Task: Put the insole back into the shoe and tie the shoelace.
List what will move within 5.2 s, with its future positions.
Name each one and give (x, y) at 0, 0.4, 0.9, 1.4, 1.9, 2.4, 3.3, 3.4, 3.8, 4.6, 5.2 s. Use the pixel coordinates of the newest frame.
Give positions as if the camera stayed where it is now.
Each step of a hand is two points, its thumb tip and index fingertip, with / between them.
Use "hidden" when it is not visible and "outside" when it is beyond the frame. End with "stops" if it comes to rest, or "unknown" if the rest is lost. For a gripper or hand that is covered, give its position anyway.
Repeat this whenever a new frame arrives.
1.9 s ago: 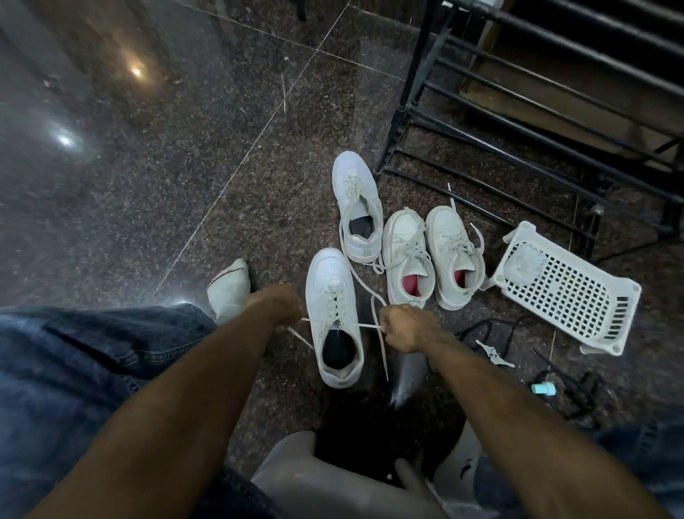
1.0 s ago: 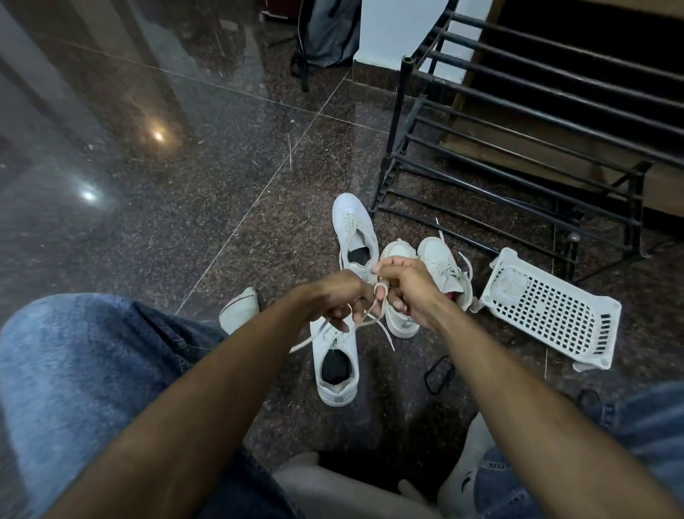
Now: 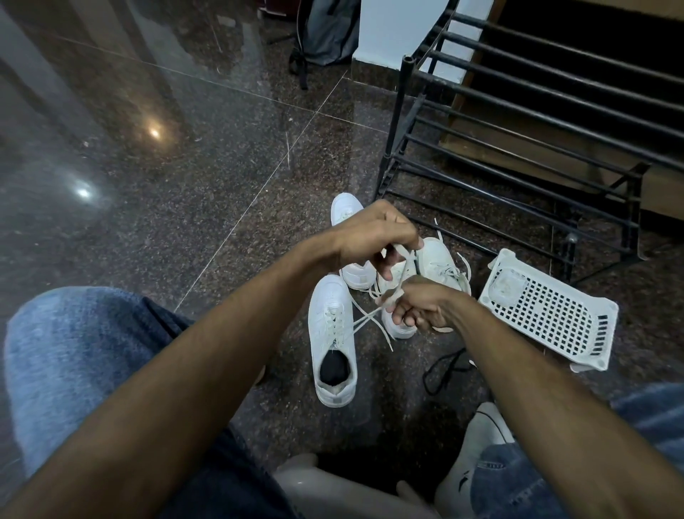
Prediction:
white sneaker with black insole: (332, 340) (335, 340) (336, 340) (335, 342) (336, 347) (334, 340) (333, 333) (333, 333) (332, 332) (334, 330) (334, 324)
left hand: (420, 247)/(396, 261) (430, 247)/(408, 260) (418, 218)/(399, 234) (348, 213)/(354, 219) (379, 271)/(385, 240) (354, 268)/(352, 274) (321, 345)/(322, 334) (319, 344)/(319, 341) (313, 341)/(305, 335) (327, 315)/(322, 304) (359, 333)/(356, 336)
right hand: (385, 304)/(380, 311) (379, 302)/(367, 300) (383, 280)/(369, 266) (385, 247)/(382, 248) (386, 250)/(393, 258) (378, 266)/(402, 270) (360, 340)/(356, 329) (351, 341)/(349, 338) (360, 346)/(357, 349) (369, 295)/(369, 299) (371, 286)/(365, 283)

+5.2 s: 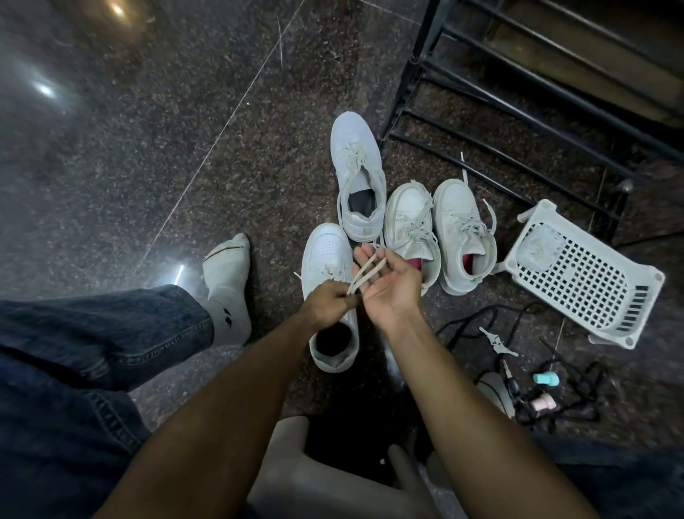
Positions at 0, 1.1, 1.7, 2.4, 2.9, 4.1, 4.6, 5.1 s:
white sneaker with black insole: (330, 294) (325, 300) (326, 298) (327, 300) (326, 303) (326, 298) (283, 225) (276, 200)
white sneaker with dark gray insole: (358, 175) (358, 175) (358, 175) (358, 175) (358, 175) (358, 175) (356, 170) (356, 231)
left hand: (360, 301)/(356, 309) (343, 285)/(351, 291) (329, 312)/(326, 311) (337, 302)/(335, 305) (332, 308)/(340, 301) (317, 330)/(305, 318) (272, 258)/(271, 250) (276, 246)/(266, 239)
right hand: (378, 251)/(371, 249) (338, 325)/(328, 315) (341, 308)/(340, 305) (342, 307)/(336, 304) (348, 314)/(338, 307) (347, 339)/(345, 320) (365, 234)/(357, 207) (357, 293)/(350, 282)

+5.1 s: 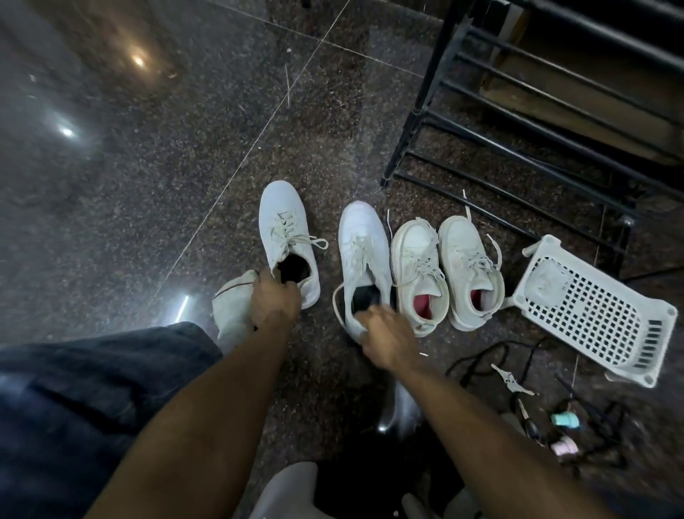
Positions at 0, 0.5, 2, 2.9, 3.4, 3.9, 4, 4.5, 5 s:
white sneaker with dark gray insole: (364, 269) (370, 355) (376, 386) (394, 428) (396, 426) (384, 406) (382, 403) (376, 379) (373, 363)
left hand: (286, 284)/(275, 276) (355, 374)/(359, 356) (388, 328)/(386, 328) (531, 332)/(495, 368) (543, 212)/(535, 277) (417, 312)/(423, 318) (421, 326)/(433, 314) (349, 292)/(355, 292) (305, 320)/(296, 313)
right hand: (366, 331)/(358, 319) (363, 417)/(358, 413) (432, 367)/(433, 371) (436, 344)/(443, 366) (464, 313)/(451, 305) (444, 285)/(447, 302) (436, 293)/(438, 309) (462, 303)/(481, 325) (471, 360)/(470, 349)

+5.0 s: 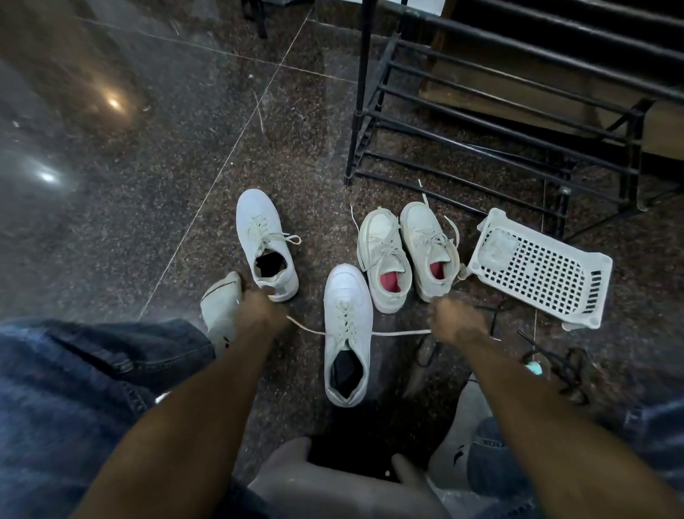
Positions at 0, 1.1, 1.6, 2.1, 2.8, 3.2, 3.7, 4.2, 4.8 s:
left hand: (284, 305)/(276, 301) (332, 293)/(338, 296) (333, 320)/(330, 299) (365, 321)/(369, 339) (354, 315)/(358, 321) (359, 310)/(356, 315) (337, 345)/(339, 344) (342, 338)/(344, 336) (341, 332)/(343, 327)
right hand: (433, 320)/(433, 313) (374, 305)/(376, 311) (394, 305)/(396, 307) (374, 284)/(366, 274) (382, 352)/(358, 338) (342, 342)/(341, 350) (346, 339)/(344, 340) (350, 337)/(348, 335) (346, 340)/(343, 346)

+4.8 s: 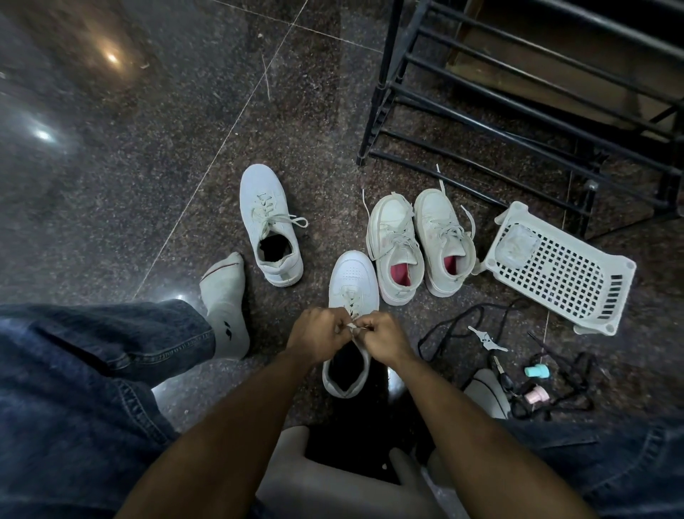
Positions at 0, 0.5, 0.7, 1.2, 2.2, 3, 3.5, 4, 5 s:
white sneaker with dark gray insole: (349, 323) (351, 324) (350, 325) (351, 324) (351, 322) (330, 220) stops
off-white sneaker with red insole: (394, 248) (394, 248) (394, 248) (394, 248) (394, 248) (394, 248) (391, 286) (383, 330) (389, 345)
left hand: (347, 324)/(349, 320) (343, 328)/(350, 326) (351, 333)/(349, 329) (345, 333)/(328, 339) (304, 289)/(296, 269) (282, 271)/(284, 253) (335, 308)/(335, 290) (378, 352)/(373, 329) (392, 319)/(392, 317)
right hand: (351, 333)/(348, 340) (359, 338)/(352, 332) (361, 339)/(353, 331) (385, 333)/(380, 332) (342, 397)/(347, 385) (346, 268)/(340, 262) (389, 336)/(387, 328) (407, 340)/(409, 338) (417, 354)/(414, 344)

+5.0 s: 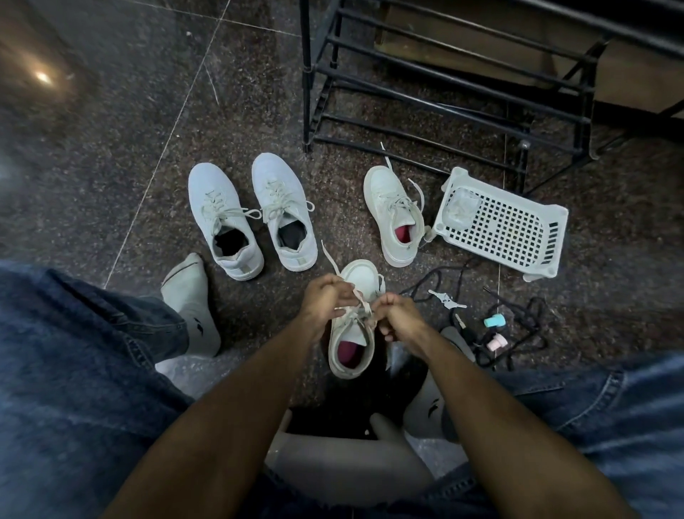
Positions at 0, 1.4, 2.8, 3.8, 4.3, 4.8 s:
left hand: (350, 291)/(348, 289) (356, 325)/(361, 313) (330, 324)/(322, 327) (429, 257)/(416, 285) (447, 251)/(421, 275) (456, 255)/(437, 273)
right hand: (378, 320)/(373, 311) (361, 327)/(361, 317) (404, 328)/(413, 325) (395, 283)/(388, 296) (377, 302)/(389, 316) (392, 324)/(402, 325)

